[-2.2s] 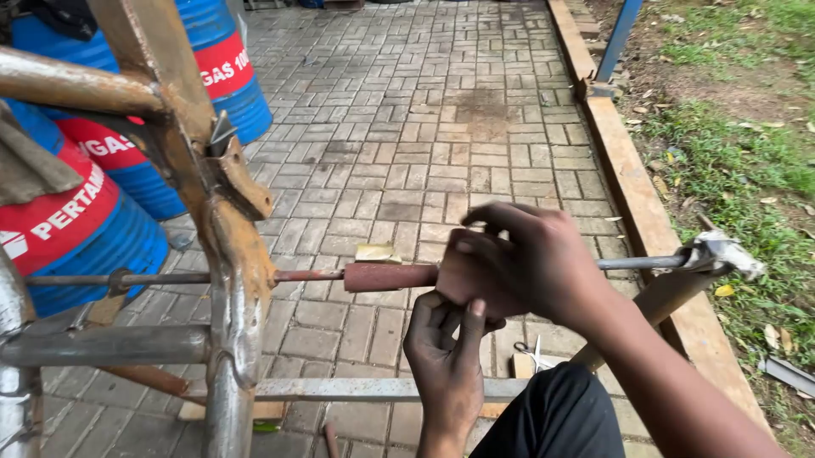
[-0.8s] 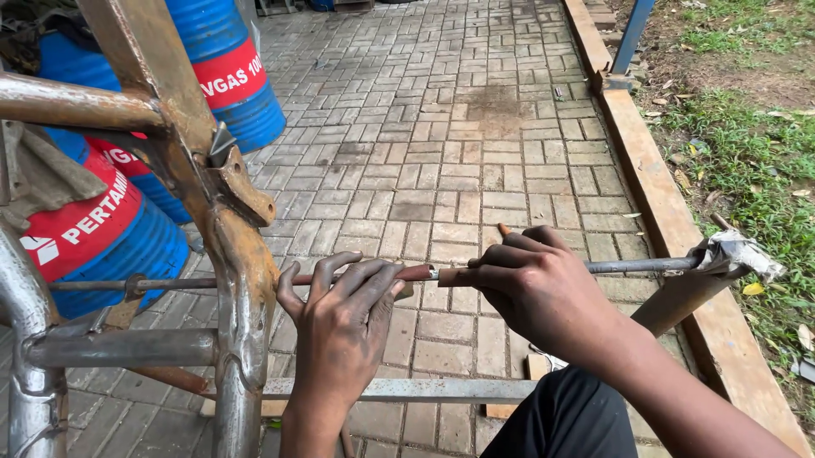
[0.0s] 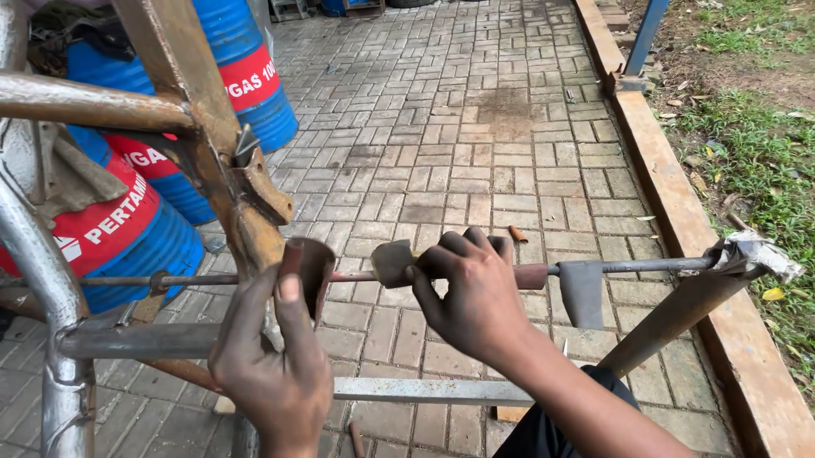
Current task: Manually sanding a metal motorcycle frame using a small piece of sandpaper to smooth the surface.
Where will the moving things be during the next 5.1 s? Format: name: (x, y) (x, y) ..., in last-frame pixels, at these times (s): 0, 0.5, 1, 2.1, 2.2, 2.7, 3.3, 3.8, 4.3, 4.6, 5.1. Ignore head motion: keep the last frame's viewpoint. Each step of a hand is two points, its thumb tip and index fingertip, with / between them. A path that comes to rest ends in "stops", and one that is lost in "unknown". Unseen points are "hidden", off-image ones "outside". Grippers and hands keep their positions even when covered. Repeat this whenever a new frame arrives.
small reddish sandpaper piece: (307, 271) (329, 373) (331, 379) (292, 339) (295, 322) (302, 349) (292, 329) (290, 326) (287, 323) (287, 315) (288, 303)
gray sandpaper piece: (393, 263) (398, 291) (403, 292) (411, 301) stops
left hand: (297, 288)/(297, 269) (322, 379)/(331, 363) (323, 395)/(330, 376) (256, 315)/(247, 300) (258, 313)/(252, 299) (257, 309)/(261, 301) (255, 308)/(260, 308) (255, 309)/(256, 303) (255, 313)/(257, 304) (255, 316)/(259, 311) (253, 305)/(255, 306)
right hand: (415, 272)/(425, 280) (396, 283)/(416, 272) (399, 298)/(415, 257) (298, 341)/(294, 320) (303, 316)/(301, 307) (312, 346)/(306, 332) (295, 337)/(292, 318) (296, 334)/(290, 316) (294, 332)/(290, 312) (293, 323)/(290, 303) (293, 316)/(289, 297)

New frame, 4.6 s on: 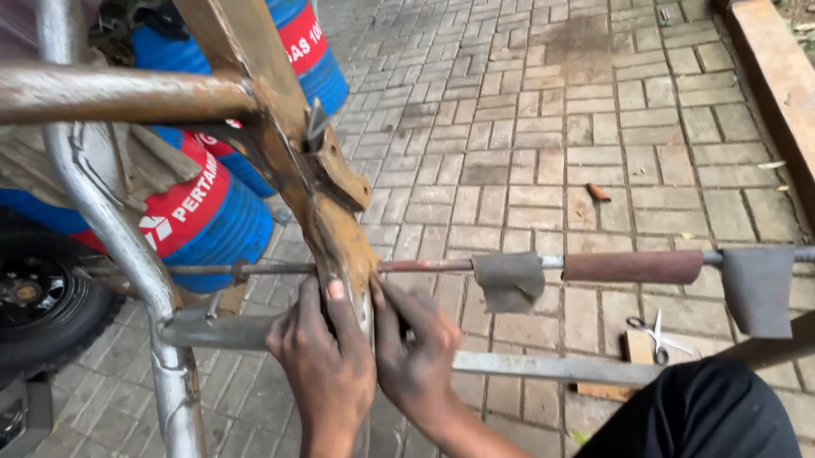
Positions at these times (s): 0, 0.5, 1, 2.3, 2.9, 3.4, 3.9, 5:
small reddish sandpaper piece: (374, 291) (373, 277) (378, 277) (374, 278) (376, 297) (377, 322) (389, 286) (382, 283)
right hand: (379, 298)/(374, 277) (379, 291)/(373, 271) (384, 304)/(378, 279) (381, 313)/(368, 276) (386, 311)/(377, 293) (386, 336)/(375, 320) (395, 292)/(382, 285) (384, 283)/(381, 305)

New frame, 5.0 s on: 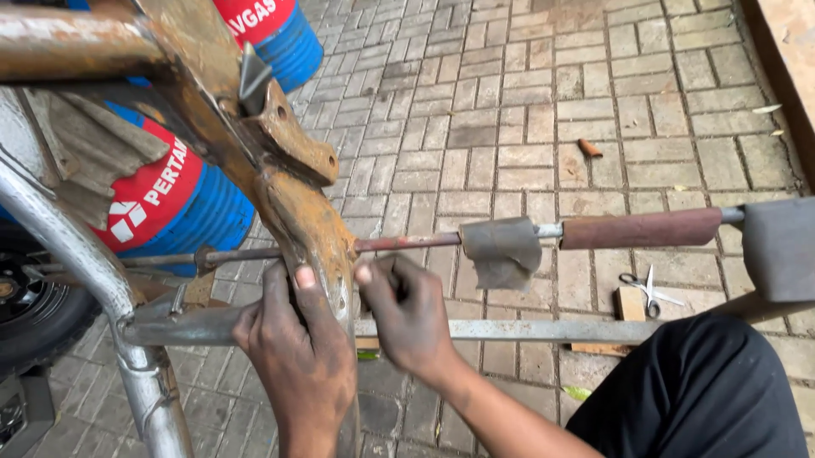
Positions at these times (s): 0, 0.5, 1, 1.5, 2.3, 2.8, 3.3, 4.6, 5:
small reddish sandpaper piece: (360, 272) (363, 267) (366, 263) (366, 263) (365, 262) (367, 265) (372, 268) (381, 292) (367, 263)
left hand: (307, 276)/(324, 289) (307, 277)/(320, 295) (309, 274)/(323, 287) (310, 274)/(322, 284) (311, 275)/(318, 272) (308, 273)/(327, 281) (309, 274)/(321, 280) stops

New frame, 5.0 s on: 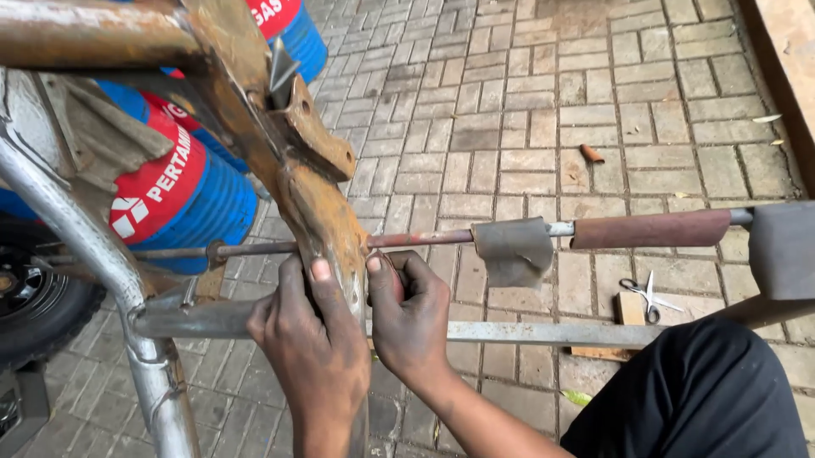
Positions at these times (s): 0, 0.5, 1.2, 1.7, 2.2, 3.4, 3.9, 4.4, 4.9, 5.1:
small reddish sandpaper piece: (378, 260) (380, 261) (376, 270) (374, 291) (368, 282) (370, 261) (372, 264) (372, 281) (372, 298) (368, 257)
right hand: (377, 265)/(374, 286) (379, 266)/(381, 295) (373, 279)/(372, 293) (375, 300)/(368, 301) (371, 295)/(361, 284) (373, 275)/(366, 260) (376, 279)/(370, 270) (381, 292)/(367, 280) (377, 300)/(367, 283) (378, 267)/(369, 246)

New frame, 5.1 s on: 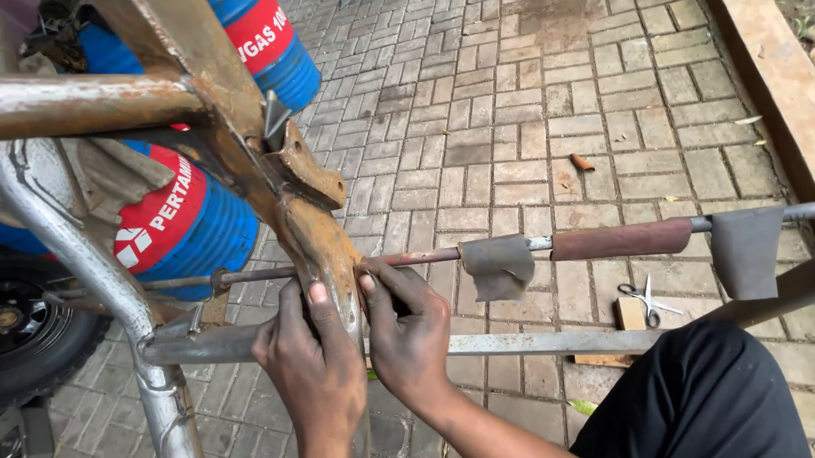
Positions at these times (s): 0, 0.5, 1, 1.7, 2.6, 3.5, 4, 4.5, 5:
small reddish sandpaper piece: (360, 276) (360, 275) (361, 293) (375, 295) (331, 251) (325, 257) (321, 208) (320, 236) (324, 262)
left hand: (322, 293)/(330, 290) (320, 295)/(327, 293) (316, 291)/(327, 304) (267, 256)/(313, 304) (243, 200)/(329, 198) (242, 204)/(324, 194) (251, 203)/(322, 209) (250, 198)/(316, 219) (235, 199)/(324, 205)
right hand: (370, 286)/(360, 266) (372, 286)/(360, 268) (369, 308)/(358, 295) (380, 296)/(372, 285) (339, 260)/(336, 243) (332, 266)/(328, 251) (329, 220)/(323, 198) (328, 239)/(315, 225) (339, 271)/(326, 250)

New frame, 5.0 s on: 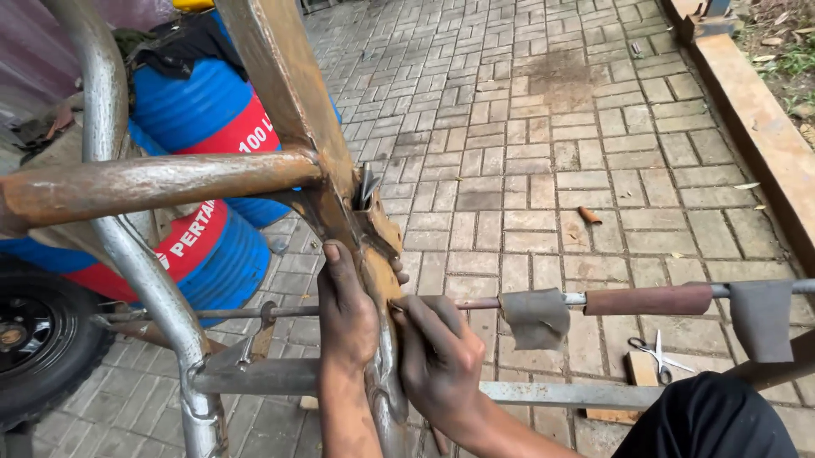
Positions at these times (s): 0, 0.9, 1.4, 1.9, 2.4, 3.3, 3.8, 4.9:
small reddish sandpaper piece: (395, 308) (412, 297) (398, 332) (393, 326) (393, 298) (399, 286) (384, 311) (389, 276)
left hand: (324, 248)/(388, 255) (329, 249)/(390, 253) (329, 250)/(392, 252) (330, 247)/(387, 241) (327, 241)/(384, 238) (336, 251)/(388, 259) (327, 254)/(387, 263) (330, 250)/(393, 251)
right hand: (406, 316)/(399, 298) (413, 305)/(413, 289) (410, 378)/(399, 334) (414, 377)/(397, 327) (405, 348)/(393, 300) (403, 323)/(388, 282) (395, 353)/(385, 317) (400, 315)/(385, 274)

